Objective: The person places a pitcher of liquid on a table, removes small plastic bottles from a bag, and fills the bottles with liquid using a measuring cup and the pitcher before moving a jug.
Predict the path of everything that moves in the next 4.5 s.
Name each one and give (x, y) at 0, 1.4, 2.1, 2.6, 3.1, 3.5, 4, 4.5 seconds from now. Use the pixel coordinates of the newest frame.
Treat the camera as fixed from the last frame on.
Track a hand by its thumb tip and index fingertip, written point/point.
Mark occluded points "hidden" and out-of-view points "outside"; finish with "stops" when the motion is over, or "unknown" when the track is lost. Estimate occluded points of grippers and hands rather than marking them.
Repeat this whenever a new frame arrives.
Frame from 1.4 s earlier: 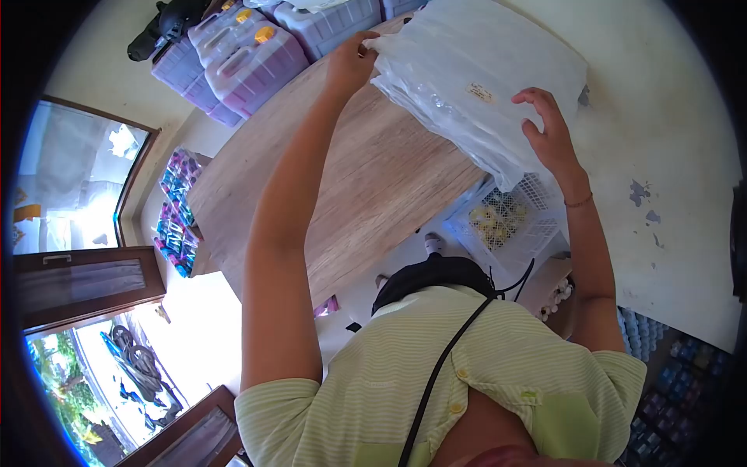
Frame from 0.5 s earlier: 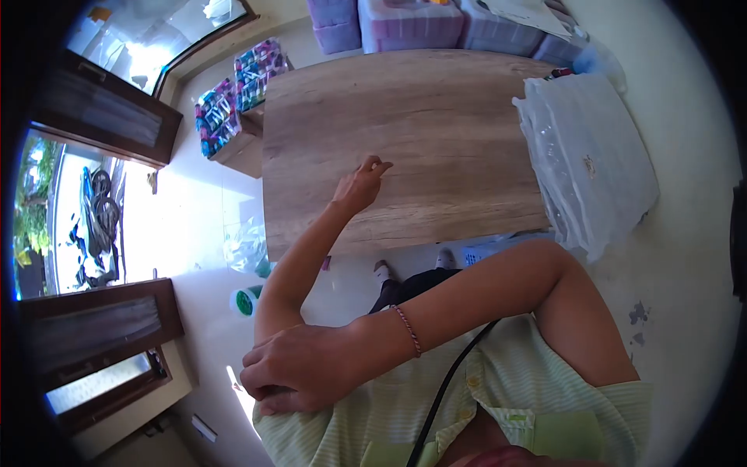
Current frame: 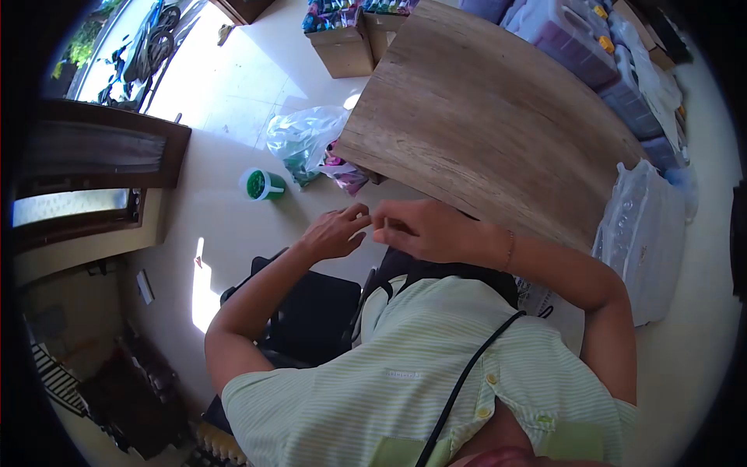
translucent plastic pitcher: (263, 184) (263, 184) (259, 186) (259, 185) (238, 171) (210, 118) (425, 90) (545, 142)
left hand: (362, 230)/(376, 217) (240, 210)/(244, 214) (238, 178)/(246, 177) (237, 179)/(247, 177) (207, 159)/(221, 158) (161, 93)/(188, 88) (392, 6)/(425, 34) (567, 76)/(562, 105)
right hand: (381, 238)/(385, 228) (276, 173)/(282, 170) (266, 194)/(272, 191) (265, 194)/(269, 193) (247, 185)/(252, 183) (211, 157)/(231, 153) (417, 159)/(434, 175) (533, 190)/(530, 198)

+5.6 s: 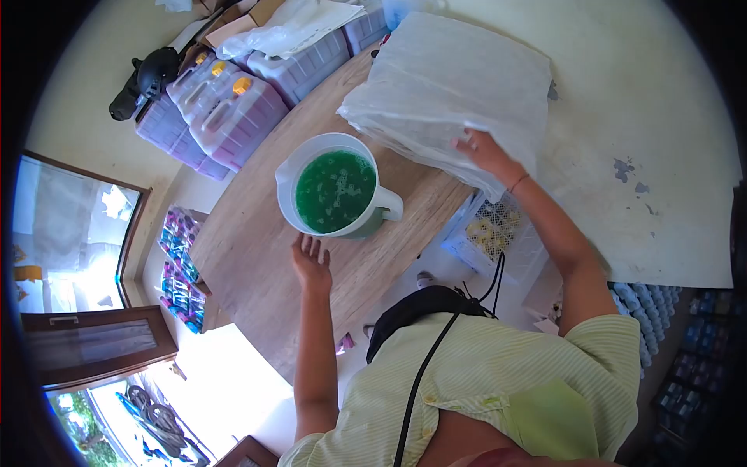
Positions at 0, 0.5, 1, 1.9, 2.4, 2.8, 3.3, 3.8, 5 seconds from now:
white plastic bag of bottles: (455, 96) (459, 95) (460, 92) (449, 93) (444, 95) (444, 93) (439, 95) (432, 105) (432, 116)
left hand: (296, 238)/(301, 231) (308, 245)/(297, 244) (380, 122)/(368, 81) (336, 68)/(337, 48) (337, 50)/(332, 57) (335, 43)/(330, 50) (313, 57)/(309, 53) (305, 125)/(301, 112) (367, 96)/(344, 84)
right hand: (453, 143)/(461, 131) (470, 125)/(474, 106) (513, 149)/(526, 107) (510, 103)/(506, 88) (468, 124)/(473, 101) (492, 134)/(486, 108) (494, 133)/(510, 113) (446, 184)/(446, 160) (455, 160)/(483, 143)

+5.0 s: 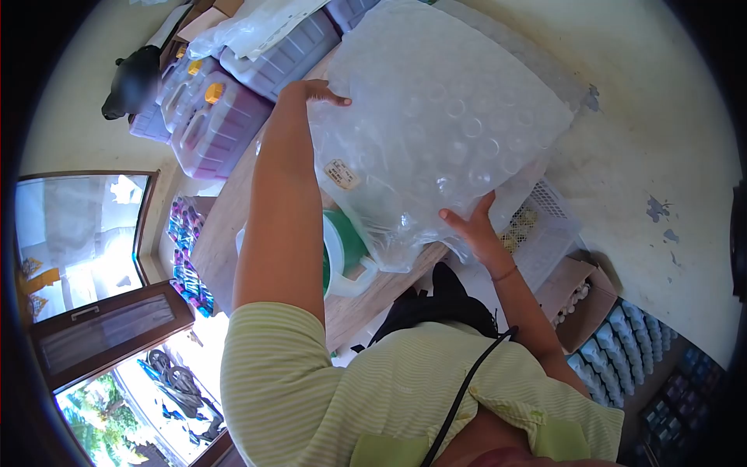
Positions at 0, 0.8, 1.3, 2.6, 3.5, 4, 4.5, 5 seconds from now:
white plastic bag of bottles: (434, 123) (423, 129) (419, 127) (414, 123) (410, 115) (445, 106) (424, 107) (424, 107)
small clear plastic bottle: hidden hidden hidden hidden hidden hidden (427, 243) (393, 286)
left hand: (347, 106)/(324, 84) (322, 97)/(322, 98) (319, 81)/(313, 79) (315, 48)/(319, 61) (305, 36)/(314, 41) (370, 26)/(359, 16) (288, 102)/(284, 71) (321, 391)/(329, 359)
right hand: (443, 213)/(488, 181) (414, 213)/(444, 181) (425, 196)/(427, 191) (455, 167)/(454, 160) (470, 155)/(466, 148) (503, 115)/(501, 113) (427, 262)/(420, 228) (419, 282)/(415, 253)

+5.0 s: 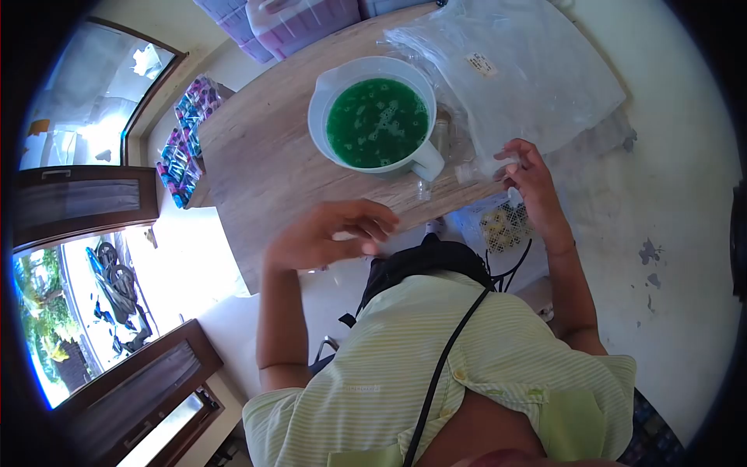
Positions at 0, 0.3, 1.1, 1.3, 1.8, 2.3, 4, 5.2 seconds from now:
translucent plastic pitcher: (375, 119) (375, 119) (371, 130) (364, 149) (328, 204) (321, 195) (297, 194) (295, 191)
small clear plastic bottle: (473, 173) (351, 217) (263, 227) (266, 220) (268, 205) (262, 191) (251, 201) (255, 205)
left hand: (375, 249)/(392, 216) (357, 235)/(368, 202) (277, 232)/(269, 222) (279, 230)/(266, 214) (277, 216)/(264, 192) (269, 201)/(257, 178) (259, 209)/(245, 193) (263, 211)/(249, 195)
right hand: (507, 171)/(506, 149) (392, 236)/(400, 210) (414, 144)/(417, 169) (407, 166)/(412, 185) (370, 210)/(379, 235) (354, 189)/(373, 219) (301, 167)/(329, 189) (292, 164)/(321, 184)

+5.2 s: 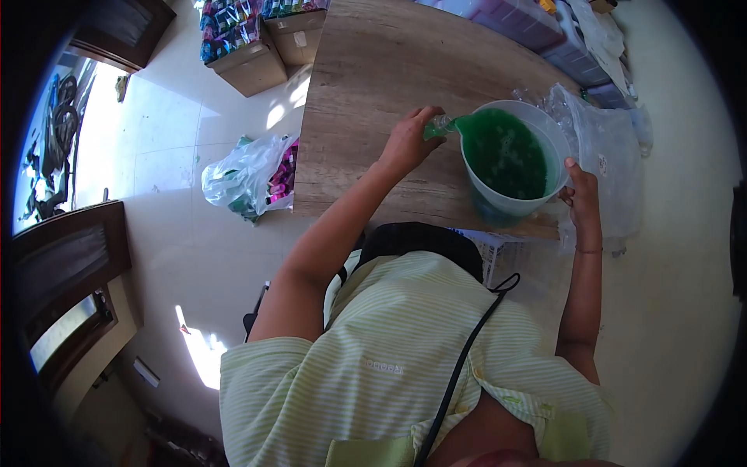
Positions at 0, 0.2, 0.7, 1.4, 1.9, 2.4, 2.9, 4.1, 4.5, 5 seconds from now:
small clear plastic bottle: (437, 127) (437, 128) (440, 129) (440, 130) (441, 130) (442, 130) (444, 129) (443, 129) (445, 129) (453, 128)
left hand: (441, 140)/(441, 113) (443, 140)/(442, 113) (445, 141)/(443, 114) (447, 144)/(445, 117) (449, 143)/(445, 115) (448, 142)/(447, 117) (451, 142)/(448, 114) (449, 141)/(447, 114) (451, 141)/(448, 114) (460, 142)/(455, 112)

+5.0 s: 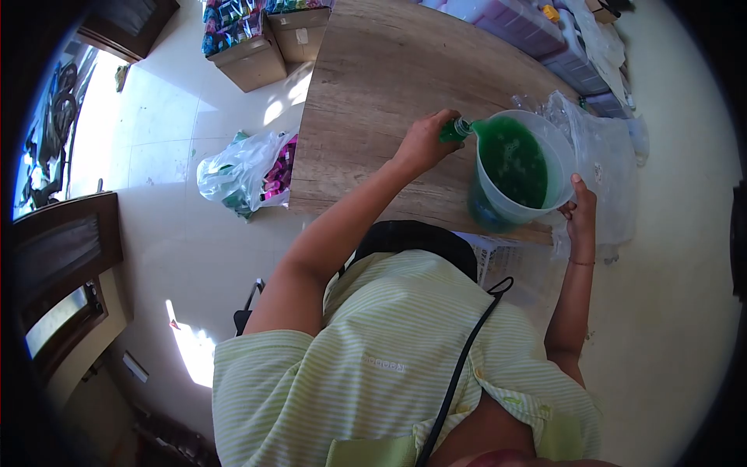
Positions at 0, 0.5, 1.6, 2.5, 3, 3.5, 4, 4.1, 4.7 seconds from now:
translucent plastic pitcher: (519, 166) (529, 177) (537, 210) (535, 209) (537, 205) (530, 208) (530, 211) (532, 210) (536, 185)
small clear plastic bottle: (454, 131) (471, 134) (541, 66) (474, 23) (376, 60) (378, 47) stops
small clear plastic bottle: hidden hidden hidden hidden (534, 109) (534, 109) (532, 111) (527, 105) (477, 118)
left hand: (461, 144)/(457, 115) (478, 150)/(477, 121) (557, 92)/(549, 58) (485, 46)/(478, 18) (389, 69)/(378, 47) (406, 62)/(396, 45) (529, 110)/(509, 104) (524, 107)/(506, 96) (469, 131)/(476, 109)
right hand: (576, 173)/(570, 199) (582, 195)/(573, 219) (573, 247)/(561, 243) (573, 241)/(558, 241) (575, 241)/(559, 238) (565, 241)/(550, 245) (566, 239)/(549, 254) (566, 238)/(547, 251) (576, 212)/(557, 228)

